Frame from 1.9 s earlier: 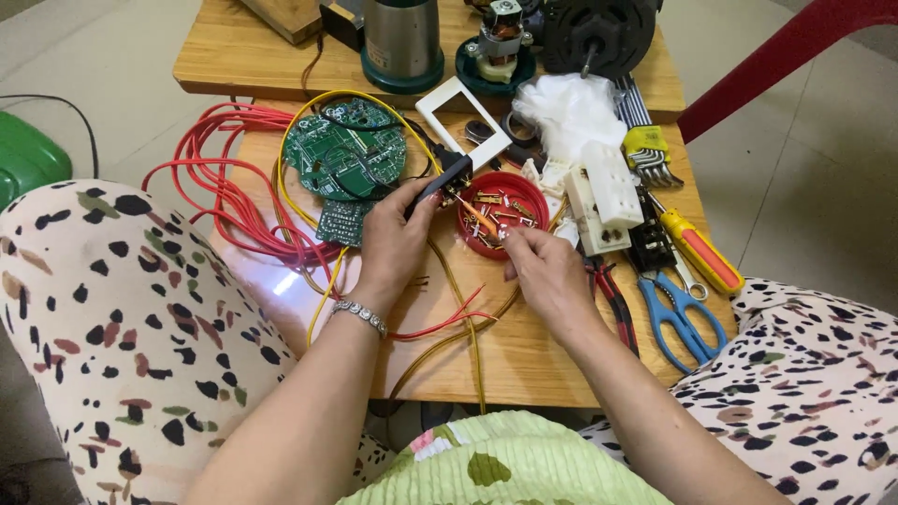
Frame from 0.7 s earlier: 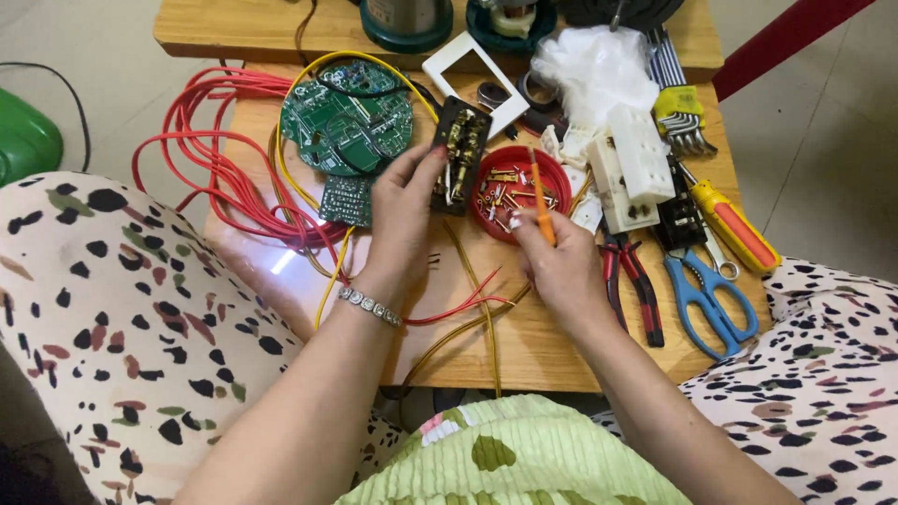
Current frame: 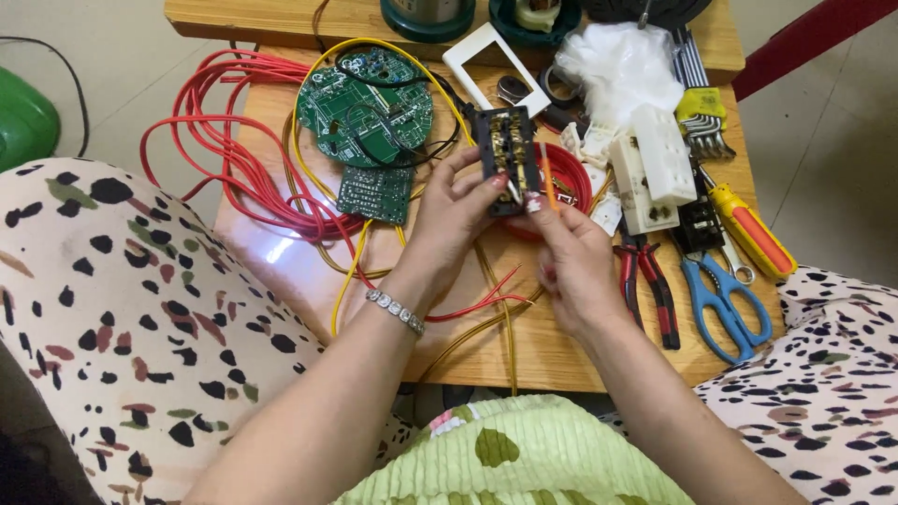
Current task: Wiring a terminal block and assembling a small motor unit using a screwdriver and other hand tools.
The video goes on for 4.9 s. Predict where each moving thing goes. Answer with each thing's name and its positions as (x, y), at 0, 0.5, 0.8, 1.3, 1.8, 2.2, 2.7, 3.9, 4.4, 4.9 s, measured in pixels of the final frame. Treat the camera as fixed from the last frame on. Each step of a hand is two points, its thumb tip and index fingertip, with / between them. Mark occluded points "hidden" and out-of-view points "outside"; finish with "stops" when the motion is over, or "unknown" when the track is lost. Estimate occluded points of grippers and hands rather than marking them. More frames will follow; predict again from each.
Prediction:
small orange screwdriver: (549, 188) (679, 186) (755, 193) (774, 228) (802, 227) (786, 210) (588, 218) (558, 213) (575, 210) (567, 173)
black terminal block with brass contacts: (508, 159) (650, 142) (725, 159) (728, 190) (706, 199) stops
round red dish of brass parts: (556, 189) (556, 189) (556, 189) (556, 189) (556, 189) (556, 189) (539, 208) (497, 224) (511, 215) (515, 225)
left hand: (503, 175)/(477, 148) (518, 215)/(532, 184) (538, 242)/(540, 212) (533, 244)/(528, 226) (537, 232)/(517, 228) (548, 238)/(523, 234) (529, 202)/(537, 191) (441, 179)/(451, 166) (457, 182)/(463, 180) (480, 180)/(488, 154)
right hand: (537, 201)/(530, 212) (650, 175)/(653, 190) (737, 191)/(722, 191) (763, 226)/(745, 223) (762, 234)/(777, 212) (745, 221)/(763, 194) (580, 228)/(572, 210) (545, 228)/(544, 212) (553, 221)/(559, 211) (568, 191)/(572, 172)

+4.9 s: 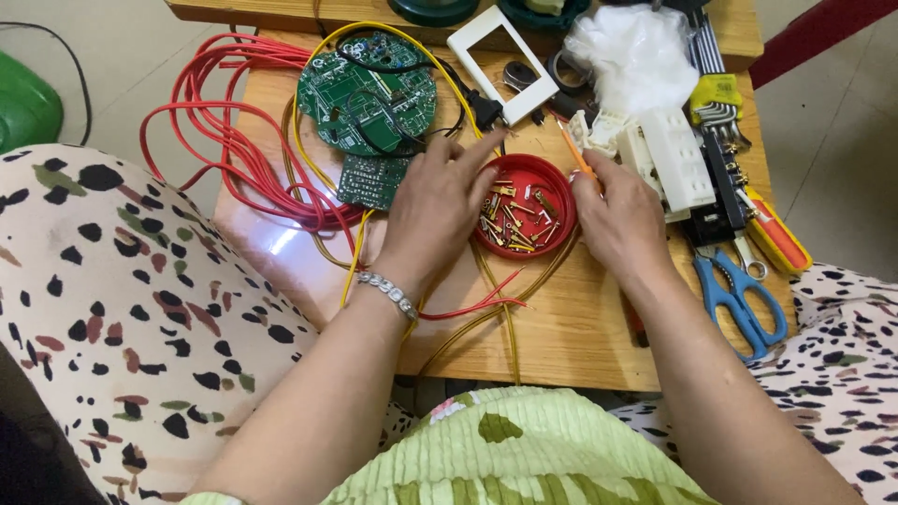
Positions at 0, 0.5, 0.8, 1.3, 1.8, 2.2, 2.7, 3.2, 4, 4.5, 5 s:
small orange screwdriver: (579, 160) (566, 140) (562, 125) (529, 159) (554, 151) (545, 156) (571, 143) (570, 148) (576, 151) (564, 159) (592, 160)
white rectangular faceplate frame: (502, 65) (502, 65) (497, 67) (488, 76) (327, 39) (305, 50) (333, 82) (398, 96) stops
small motor on round green base: (543, 10) (543, 10) (543, 10) (543, 10) (543, 10) (543, 10) (543, 10) (543, 10) (553, 13) (521, 30) (504, 83)
left hand: (491, 165)/(498, 138) (500, 168)/(489, 164) (496, 156)/(473, 91) (457, 118)/(444, 111) (317, 79)/(333, 92) (289, 87)/(313, 106) (337, 108)/(271, 88) (503, 125)/(504, 116) (515, 65)/(530, 98) (504, 89)/(508, 109) (464, 133)/(472, 137)
right hand: (580, 178)/(584, 159) (575, 161)/(577, 145) (583, 150)/(573, 126) (559, 182)/(545, 155) (576, 177)/(566, 152) (569, 181)/(560, 157) (583, 171)/(585, 147) (584, 167)/(578, 156) (589, 182)/(575, 159) (577, 183)/(563, 169) (586, 182)/(570, 181)

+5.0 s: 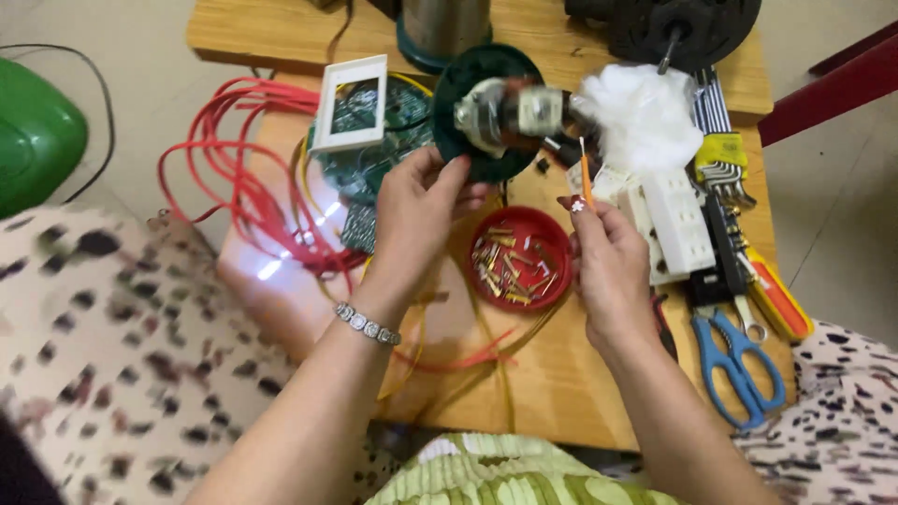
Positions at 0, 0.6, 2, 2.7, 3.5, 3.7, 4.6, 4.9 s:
small orange screwdriver: (586, 187) (556, 203) (527, 220) (539, 218) (517, 213) stops
small motor on round green base: (498, 114) (501, 180) (465, 165) (449, 158) (483, 183) stops
left hand: (460, 160)/(468, 163) (446, 180)/(448, 178) (422, 173)/(420, 153) (397, 152)/(396, 127) (454, 156)/(445, 129) (466, 154)/(452, 143) (465, 154)/(459, 134) (463, 156)/(459, 134)
right hand: (580, 208)/(565, 206) (547, 212)/(538, 220) (531, 249)/(533, 213) (549, 240)/(544, 216) (532, 243)/(519, 225) (531, 243)/(517, 231) (535, 244)/(524, 226) (529, 240)/(513, 228)

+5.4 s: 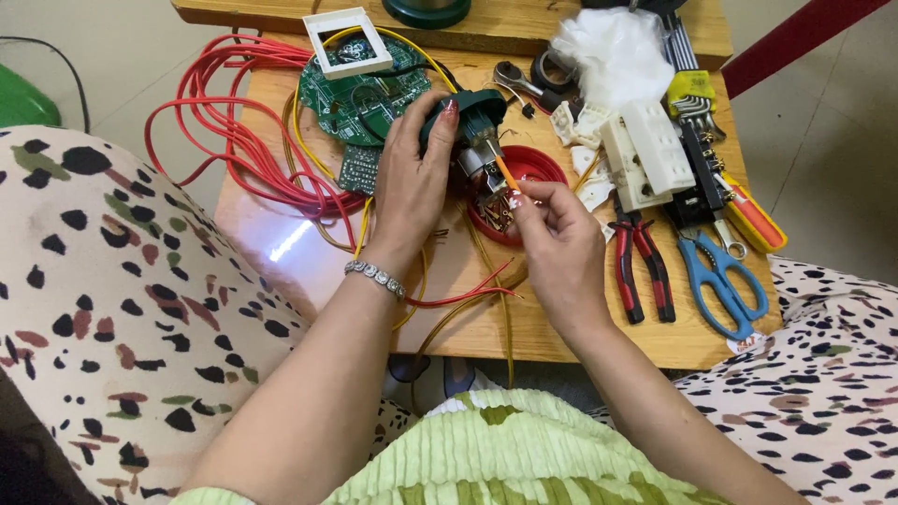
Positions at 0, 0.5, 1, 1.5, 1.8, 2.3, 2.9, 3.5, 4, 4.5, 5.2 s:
small orange screwdriver: (509, 178) (513, 182) (516, 195) (520, 199) (521, 194) (523, 189) (516, 186) (521, 201) stops
left hand: (450, 116)/(447, 96) (450, 115)/(449, 98) (487, 140)/(442, 93) (489, 144)/(444, 93) (487, 144)/(446, 93) (487, 145)/(444, 94) (490, 151)/(446, 98) stops
right hand: (519, 206)/(513, 191) (522, 210)/(522, 197) (524, 216)/(519, 199) (541, 209)/(506, 207) (537, 203)/(507, 203) (532, 210)/(528, 191) (534, 204)/(513, 221) (530, 205)/(516, 226) (538, 193)/(518, 222) (525, 216)/(529, 219) (545, 192)/(514, 221)

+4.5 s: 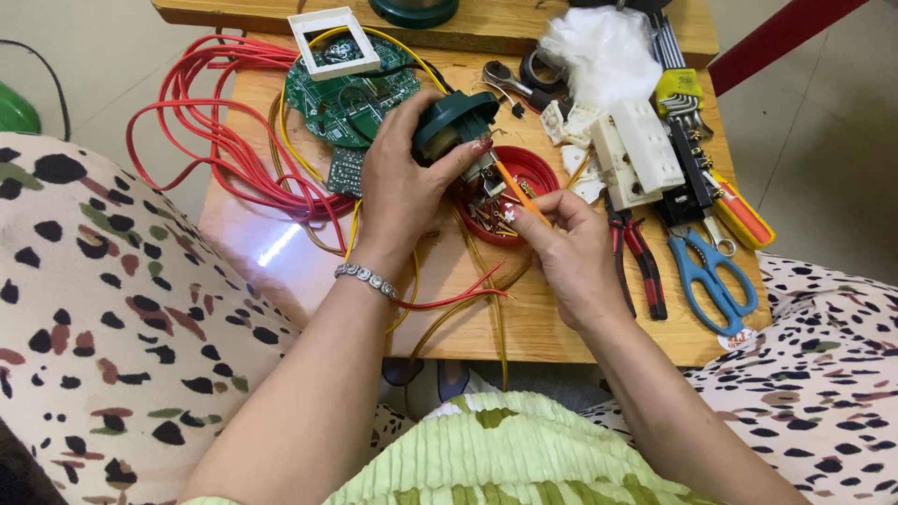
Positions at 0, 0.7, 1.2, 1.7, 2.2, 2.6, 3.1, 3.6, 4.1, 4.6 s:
right hand: (517, 215)/(522, 218) (537, 191)/(506, 221) (521, 210)/(527, 213) (515, 219)/(518, 216) (524, 213)/(523, 200) (531, 206)/(519, 189) (521, 211)/(515, 190) (523, 209)/(516, 193) (515, 212)/(511, 170) (520, 185)/(507, 162)

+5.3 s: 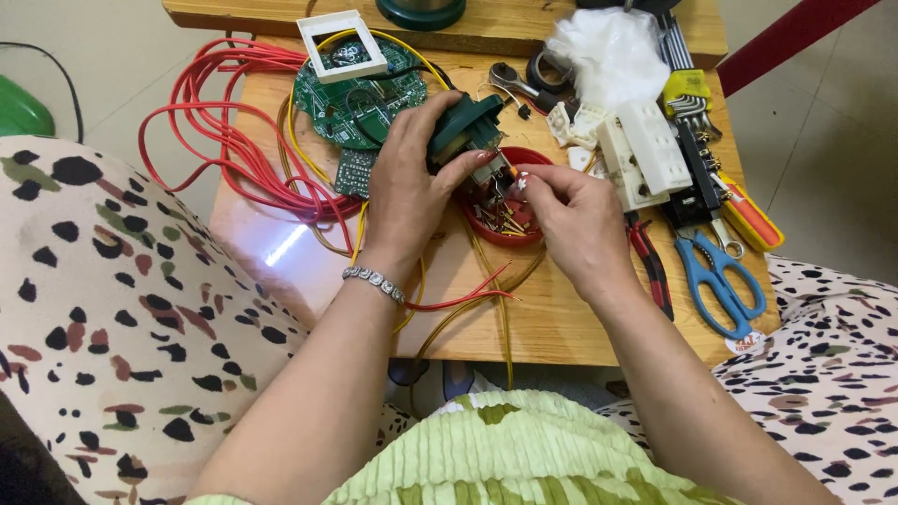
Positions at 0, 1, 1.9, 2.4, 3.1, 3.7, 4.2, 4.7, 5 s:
small orange screwdriver: (515, 173) (517, 175) (529, 180) (522, 174) (525, 175) (570, 181) (571, 181) (566, 190) (585, 187)
small motor on round green base: (471, 142) (474, 141) (477, 143) (479, 143) stops
left hand: (488, 158)/(459, 98) (481, 162)/(452, 98) (486, 167)/(460, 102) (488, 168)/(463, 103) (493, 173)/(486, 107) (497, 176)/(491, 109) (493, 177)/(492, 112) (491, 172)/(487, 109) (492, 170)/(484, 108)
right hand: (528, 184)/(517, 176) (525, 189)/(518, 168) (529, 196)/(533, 188) (532, 189)/(530, 180) (529, 192)/(520, 164) (526, 179)/(523, 174) (528, 177)/(528, 179) (533, 185)/(532, 184) (550, 185)/(550, 185)

